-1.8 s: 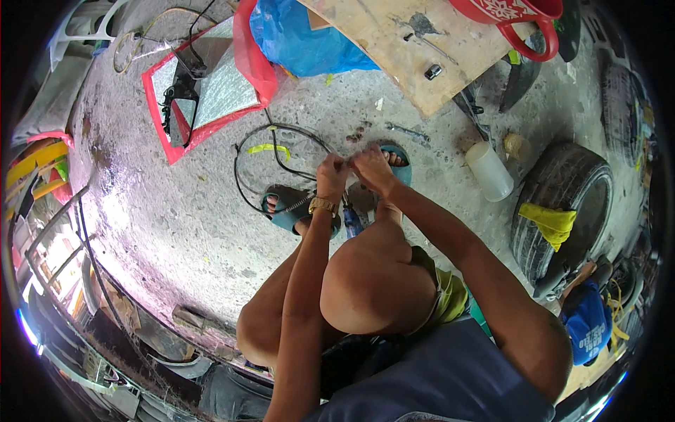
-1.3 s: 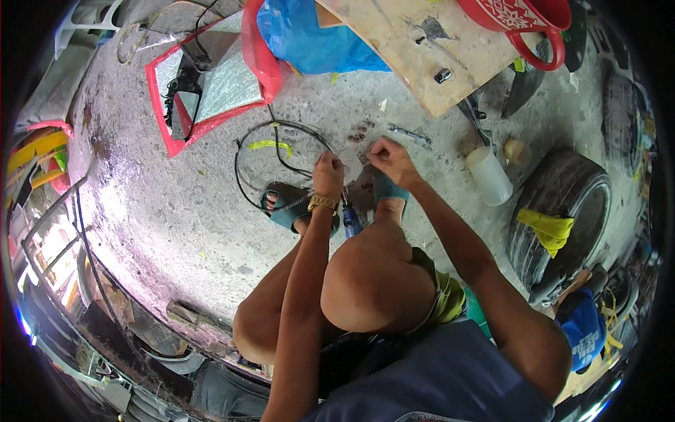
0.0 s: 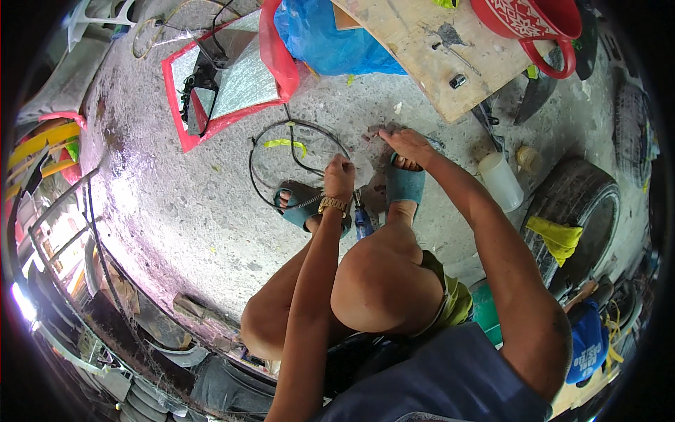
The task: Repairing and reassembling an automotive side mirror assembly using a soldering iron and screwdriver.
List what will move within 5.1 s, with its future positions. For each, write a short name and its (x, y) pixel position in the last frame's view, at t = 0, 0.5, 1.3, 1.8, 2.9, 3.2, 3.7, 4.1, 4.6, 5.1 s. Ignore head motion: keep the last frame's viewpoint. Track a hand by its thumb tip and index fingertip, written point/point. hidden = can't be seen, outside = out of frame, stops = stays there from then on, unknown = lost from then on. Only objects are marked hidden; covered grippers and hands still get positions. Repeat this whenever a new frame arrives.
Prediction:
clear plastic bag: (361, 171) (365, 172) (348, 168) (346, 172) (346, 172) (343, 170) (339, 172) (342, 167) (341, 159) (317, 56)
left hand: (350, 163)/(347, 162) (355, 160)/(351, 157) (342, 161)/(339, 160) (337, 165)/(335, 165) (336, 168)/(333, 166) (331, 167)/(330, 166) (331, 166)/(330, 165) (330, 162)/(330, 161) (327, 153)/(325, 152) (285, 37)/(288, 37)
right hand: (392, 139)/(385, 128) (373, 176)/(367, 165) (374, 153)/(379, 146) (368, 155)/(374, 149) (356, 147)/(355, 139) (364, 155)/(364, 146) (354, 154)/(356, 146) (369, 131)/(370, 124) (348, 155)/(352, 147) (428, 150)/(427, 152)

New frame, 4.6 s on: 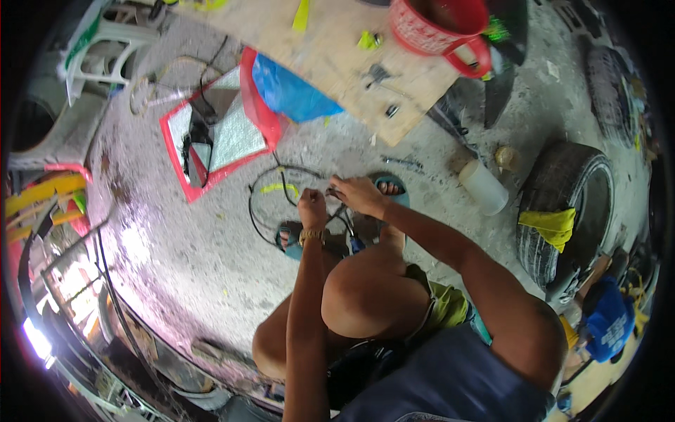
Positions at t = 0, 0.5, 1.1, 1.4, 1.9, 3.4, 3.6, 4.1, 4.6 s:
clear plastic bag: (331, 196) (281, 117) hidden hidden hidden (318, 12) stops
black rotary tool handpiece with flexible shaft: (335, 213) (335, 213) (335, 213) (335, 213) (343, 209) (314, 224) (318, 236) (329, 232) (325, 234)
small black and silver drill chuck: (391, 110) (391, 110) (391, 110) (391, 110) (391, 110) (393, 113) (420, 149) (385, 206) (375, 214)
left hand: (317, 192)/(316, 192) (256, 108)/(259, 107) outside (284, 114)/(283, 112) (339, 214)/(337, 199) (335, 216)/(328, 211) (344, 224)/(334, 217) (349, 220)/(339, 210) (343, 227)/(330, 218)
right hand: (335, 192)/(337, 184) (408, 174)/(409, 176) (406, 170)/(408, 168) (402, 170)/(399, 170) (392, 197)/(389, 197) (407, 120)/(402, 109) (403, 150)/(406, 143) (364, 209)/(364, 209) (352, 215)/(356, 213)

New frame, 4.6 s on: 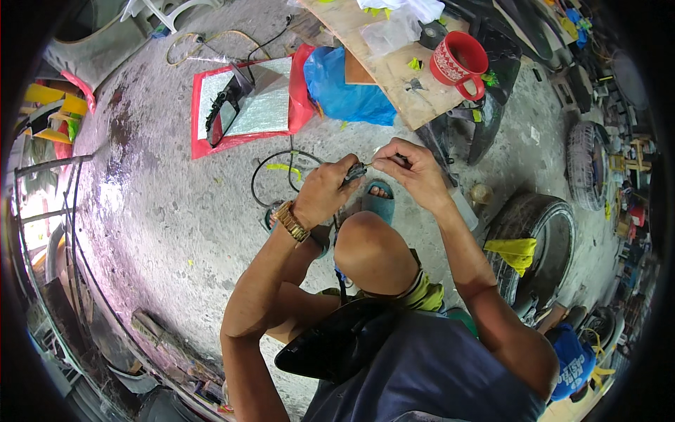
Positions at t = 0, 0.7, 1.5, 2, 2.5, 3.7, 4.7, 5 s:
black rotary tool handpiece with flexible shaft: (352, 173) (354, 178) (355, 178) (354, 180) (354, 172) (349, 175) (352, 186) (355, 198)
small black and silver drill chuck: (398, 160) (390, 168) (375, 173) (364, 175) (365, 165) (370, 169) (375, 183) (377, 195)
thin metal drill bit: hidden hidden hidden hidden hidden hidden (388, 172) (386, 193)
left hand: (361, 180)/(351, 171) (360, 185)/(355, 172) (358, 187)/(353, 174) (357, 189)/(354, 174) (360, 184)/(354, 164) (359, 182)/(359, 169) (363, 196)/(365, 184) (369, 207)/(372, 195)
right hand: (377, 163)/(380, 163) (391, 170)/(383, 162) (380, 179)/(373, 170) (370, 172)/(375, 170) (407, 130)/(409, 127) (394, 163)/(392, 158) (394, 181)/(397, 177) (397, 193)/(400, 191)

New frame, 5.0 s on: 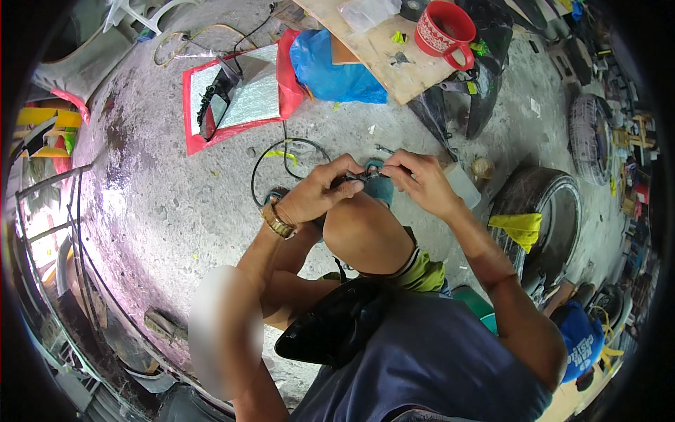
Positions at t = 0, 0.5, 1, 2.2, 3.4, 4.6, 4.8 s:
left hand: (360, 187)/(363, 174) (361, 187)/(362, 178) (362, 186)/(361, 177) (363, 189)/(363, 176) (364, 190)/(362, 176) (357, 192)/(360, 176) (344, 180)/(352, 162)
right hand: (388, 171)/(391, 169) (377, 173)/(382, 172) (374, 173)/(380, 171) (375, 172)/(383, 177) (378, 172)/(384, 175) (371, 180)/(374, 175) (364, 169)/(368, 165)

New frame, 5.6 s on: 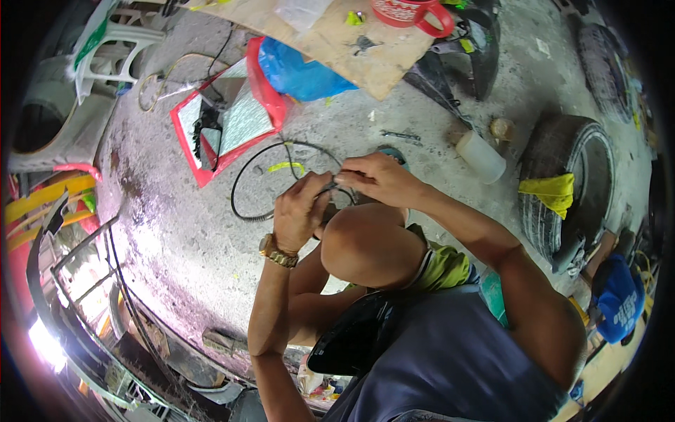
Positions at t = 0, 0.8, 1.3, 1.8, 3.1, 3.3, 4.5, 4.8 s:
black rotary tool handpiece with flexible shaft: (323, 189) (286, 182) (275, 187) (268, 178) (337, 129) (360, 147) (340, 127) (317, 87)
small metal wrench: (401, 135) (380, 139) (287, 159) (283, 159) (394, 50) stops
small black and silver drill chuck: hidden (289, 164) (274, 165) (272, 158) (339, 109) (363, 133) (335, 116) (312, 77)
left hand: (326, 192)/(327, 176) (278, 176)/(281, 169) (258, 171)/(277, 168) (270, 163)/(272, 164) (306, 132)/(295, 106) (306, 88)/(302, 89) (282, 309)/(280, 296) (273, 311)/(271, 296)
right hand: (342, 179)/(348, 175) (389, 148)/(383, 139) (336, 157)/(305, 144) (334, 170)/(298, 144) (328, 146)/(329, 131) (353, 156)/(359, 151) (343, 133)/(341, 111) (313, 96)/(316, 63)

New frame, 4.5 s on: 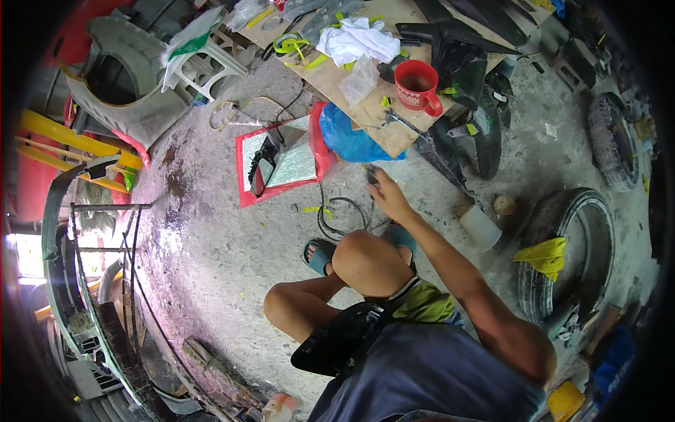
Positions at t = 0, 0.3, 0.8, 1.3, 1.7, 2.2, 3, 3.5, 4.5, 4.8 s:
black rotary tool handpiece with flexible shaft: (372, 177) (363, 145) (376, 150) (397, 203) (412, 207) (337, 228) (150, 270) (190, 225) (230, 329) (207, 343)
black side mirror housing: (340, 340) (340, 340) (340, 340) (340, 340) (340, 340) (345, 352) (329, 363) (319, 365) (366, 366) (356, 374)
small black and silver drill chuck: (370, 169) (361, 137) (381, 163) (404, 194) (373, 206) (324, 224) hidden hidden (214, 331) (191, 346)
thin metal drill bit: hidden hidden hidden hidden hidden hidden hidden hidden (203, 333) (181, 348)
left hand: (279, 325)/(281, 316) (271, 323)/(274, 312) (261, 350)/(267, 337) (324, 356)/(331, 347) (269, 377)/(284, 372) (322, 353)/(310, 336) (337, 383)/(329, 371) (328, 379)/(321, 365) (351, 378)/(346, 362) (339, 383)/(335, 373)
right hand: (373, 182)/(375, 166) (358, 151)/(366, 128) (369, 157)/(371, 148) (396, 207)/(393, 197) (406, 214)/(402, 200) (343, 234)/(322, 214) (161, 272)/(136, 268) (203, 229)/(182, 219) (254, 332)/(240, 335) (231, 350)/(218, 355)

